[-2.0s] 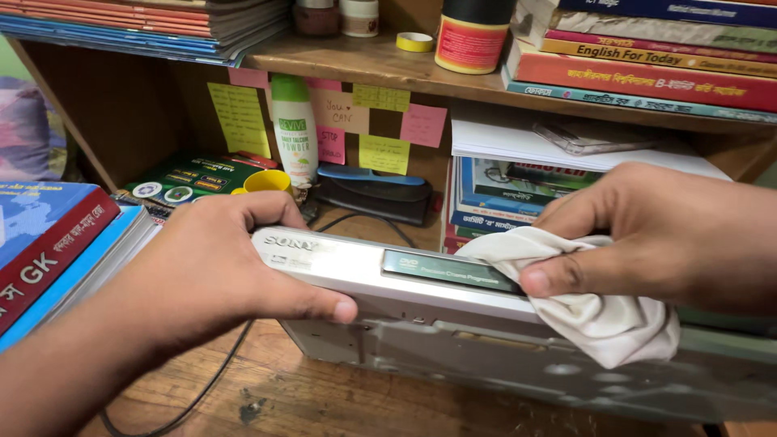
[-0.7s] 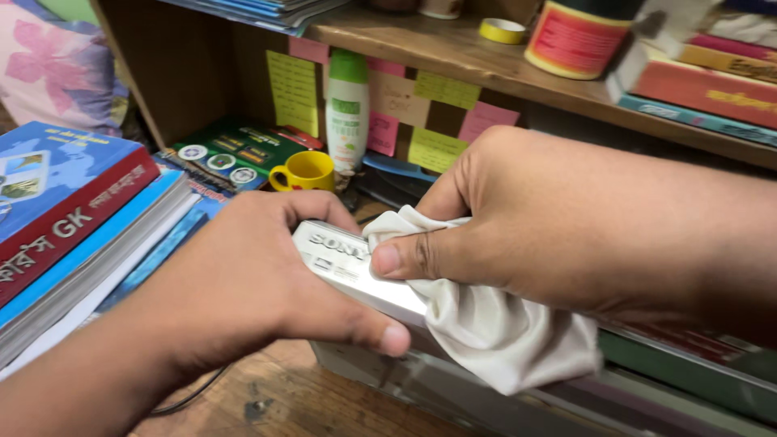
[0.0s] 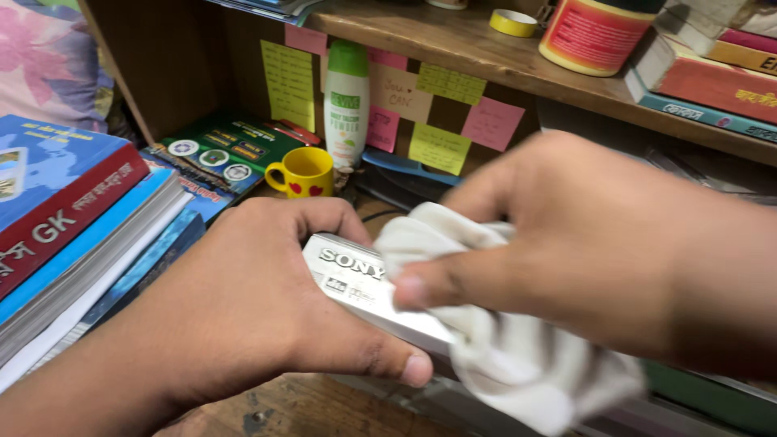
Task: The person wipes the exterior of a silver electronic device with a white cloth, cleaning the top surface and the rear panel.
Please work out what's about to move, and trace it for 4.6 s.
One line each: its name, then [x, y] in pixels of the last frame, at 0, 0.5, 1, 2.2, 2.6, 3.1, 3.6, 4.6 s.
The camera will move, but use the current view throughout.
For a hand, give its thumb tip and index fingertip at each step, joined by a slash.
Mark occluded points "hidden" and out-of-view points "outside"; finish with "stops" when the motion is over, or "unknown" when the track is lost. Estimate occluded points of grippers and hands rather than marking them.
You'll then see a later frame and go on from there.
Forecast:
white cloth: [504, 334] [548, 287] [415, 273] [457, 275] [393, 246] [336, 226] [477, 275] [399, 235]
silver Sony DVD player: [455, 395] [490, 388] [462, 387] [513, 386] [494, 392] [481, 398] [533, 389] [534, 402]
left hand: [414, 379]/[375, 287] [417, 356]/[380, 275] [415, 359]/[402, 276] [414, 342]/[392, 266] [415, 334]/[408, 265] [412, 353]/[429, 263] [412, 323]/[392, 251] [412, 323]/[409, 248]
right hand: [426, 303]/[455, 297] [533, 336]/[514, 287] [477, 335]/[420, 304] [573, 319]/[503, 329] [489, 304]/[434, 299] [431, 281]/[381, 289] [606, 329]/[564, 356] [476, 279]/[455, 294]

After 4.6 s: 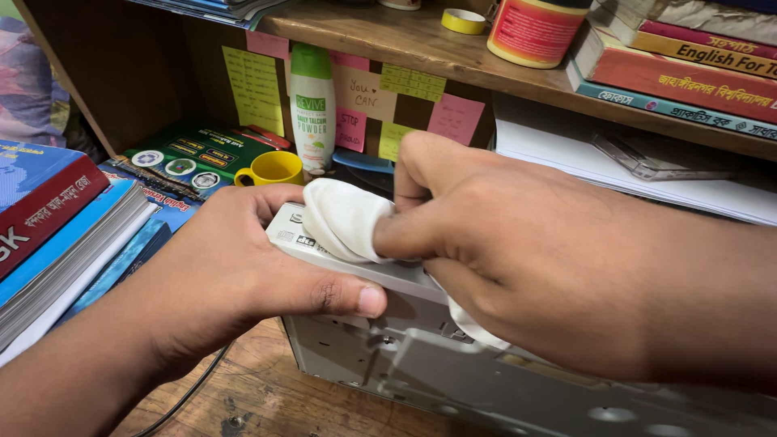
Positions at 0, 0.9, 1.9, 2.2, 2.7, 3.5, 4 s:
white cloth: [352, 223] [396, 241] [471, 268] [435, 252] [596, 306] [471, 265] [618, 308]
silver Sony DVD player: [486, 370] [500, 366] [544, 379] [540, 386] [574, 384] [561, 391] [573, 386]
left hand: [366, 305]/[367, 238] [359, 302]/[349, 235] [478, 361]/[420, 263] [461, 354]/[410, 273] [461, 355]/[395, 263] [469, 353]/[403, 265] [462, 347]/[398, 253]
right hand: [426, 260]/[411, 277] [478, 285]/[479, 300] [547, 318]/[543, 328] [515, 306]/[500, 315] [689, 336]/[637, 353] [550, 309]/[538, 328] [711, 324]/[651, 347]

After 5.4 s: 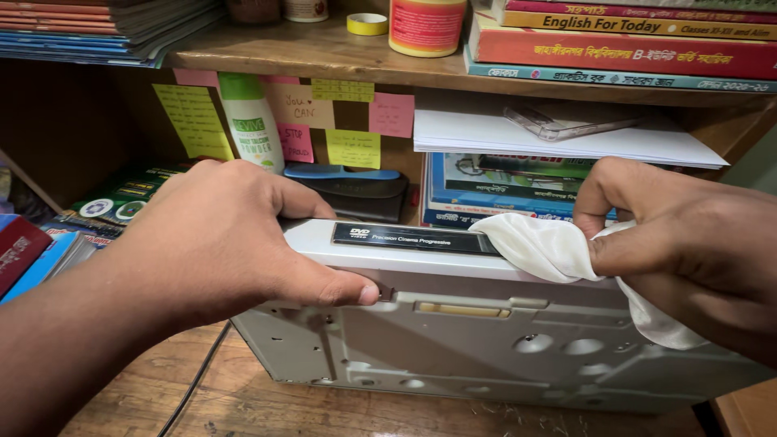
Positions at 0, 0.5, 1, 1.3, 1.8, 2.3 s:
white cloth: [552, 250] [389, 239] [428, 246] [504, 251] [601, 246] [594, 244]
silver Sony DVD player: [483, 322] [467, 327] [475, 328] [478, 321] [474, 313] [475, 330]
left hand: [370, 302]/[310, 241] [373, 307]/[326, 253] [365, 308]/[318, 256] [365, 300]/[314, 245] [365, 289]/[311, 230] [535, 321]/[451, 263]
right hand: [622, 259]/[597, 286] [454, 265]/[458, 278] [500, 269]/[516, 286] [577, 272]/[587, 291] [688, 267]/[667, 284] [677, 273]/[665, 286]

